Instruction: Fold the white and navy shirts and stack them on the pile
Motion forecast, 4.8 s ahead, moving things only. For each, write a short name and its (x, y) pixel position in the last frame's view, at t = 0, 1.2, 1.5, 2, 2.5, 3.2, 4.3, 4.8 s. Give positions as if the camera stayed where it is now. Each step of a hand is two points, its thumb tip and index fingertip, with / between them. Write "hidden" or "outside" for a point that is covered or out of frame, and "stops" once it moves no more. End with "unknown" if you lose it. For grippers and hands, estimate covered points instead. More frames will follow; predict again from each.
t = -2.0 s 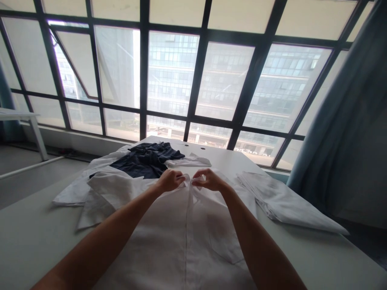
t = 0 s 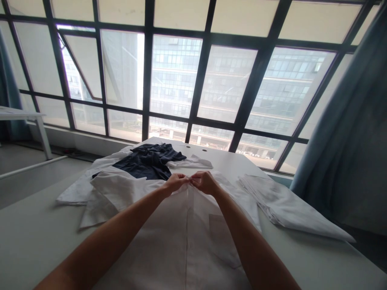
left hand: (192, 179)/(188, 183) (192, 179)/(192, 180) (189, 180)/(191, 181) (190, 180)/(190, 181) (189, 182)/(191, 183) (189, 180)/(186, 177) (192, 181)/(186, 175) (185, 183)/(185, 181)
right hand: (191, 181)/(189, 180) (192, 182)/(192, 183) (192, 183)/(192, 184) (192, 184)/(191, 185) (191, 182)/(194, 186) (189, 178)/(192, 176) (192, 176)/(193, 175) (207, 181)/(201, 179)

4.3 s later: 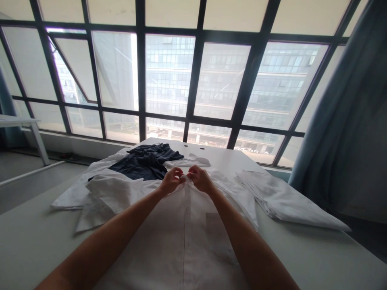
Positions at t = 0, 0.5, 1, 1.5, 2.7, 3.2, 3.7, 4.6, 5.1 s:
white button-up shirt: (186, 234) (186, 233) (186, 231) (189, 217) (185, 217) (185, 219) (185, 224) (185, 218) (185, 224)
left hand: (188, 179)/(183, 174) (182, 182)/(182, 179) (176, 182)/(173, 178) (182, 164)/(185, 155) (151, 163)/(150, 162) unknown
right hand: (188, 175)/(189, 174) (204, 179)/(198, 177) (205, 175)/(204, 174) (204, 171)/(203, 160) unknown

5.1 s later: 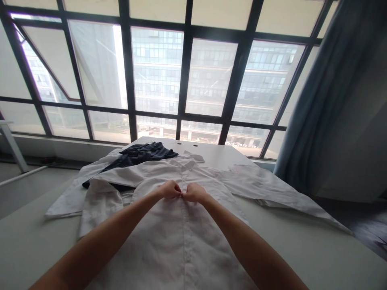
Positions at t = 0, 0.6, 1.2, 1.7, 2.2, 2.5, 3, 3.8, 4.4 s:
white button-up shirt: (184, 219) (187, 221) (188, 222) (187, 222) (187, 222) (187, 221) (186, 224) (187, 232) (187, 231)
left hand: (180, 196)/(181, 196) (185, 200)/(183, 199) (186, 195)/(182, 199) (188, 193)/(183, 200) (187, 194)/(183, 196) (180, 200)/(179, 196) (119, 174)/(111, 178) (169, 205)/(175, 192) (145, 181)/(149, 184)
right hand: (182, 196)/(187, 197) (189, 198)/(188, 199) (187, 196)/(187, 198) (185, 196)/(187, 198) (187, 195)/(189, 199) (192, 197)/(192, 190) (219, 200)/(217, 197) (221, 196)/(216, 193) (234, 203)/(228, 193)

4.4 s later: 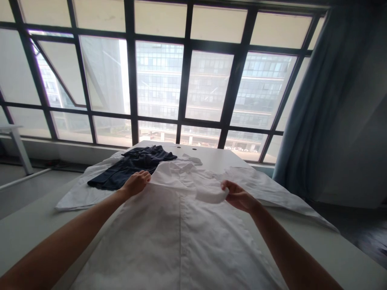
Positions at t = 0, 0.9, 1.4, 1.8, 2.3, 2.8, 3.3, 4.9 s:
white button-up shirt: (181, 224) (181, 227) (180, 226) (181, 221) (179, 213) (180, 222) (179, 219) (181, 229)
left hand: (145, 180)/(148, 182) (140, 180)/(145, 179) (143, 181)/(143, 181) (149, 167)/(148, 170) (157, 163)/(152, 165) (162, 174)/(159, 169) (164, 178)/(164, 172) (153, 194)/(153, 186)
right hand: (223, 197)/(219, 189) (223, 238)/(219, 231) (210, 226)/(210, 223) (206, 228)/(204, 214) (209, 222)/(202, 209) (186, 232)/(182, 211) (185, 238)/(181, 209) unknown

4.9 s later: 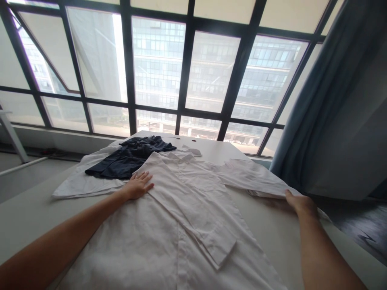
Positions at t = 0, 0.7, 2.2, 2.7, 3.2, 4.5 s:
white button-up shirt: (180, 217) (178, 213) (177, 207) (177, 209) (175, 206) (179, 203)
left hand: (152, 184)/(152, 176) (149, 169)/(154, 176) (154, 244)/(174, 209) (136, 212)/(146, 200) (155, 204)/(159, 194) (164, 216)/(175, 196)

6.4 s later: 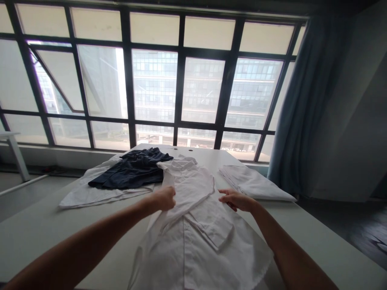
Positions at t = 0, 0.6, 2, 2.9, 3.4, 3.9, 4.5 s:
white button-up shirt: (190, 220) (190, 220) (182, 221) (182, 207) (182, 203) (183, 205) (182, 208)
left hand: (177, 204)/(176, 200) (180, 210)/(183, 204) (178, 226)/(183, 206) unknown
right hand: (219, 201)/(214, 199) (213, 197)/(207, 192) (181, 209)/(182, 200) (179, 226)/(179, 217) (175, 227)/(178, 218) stops

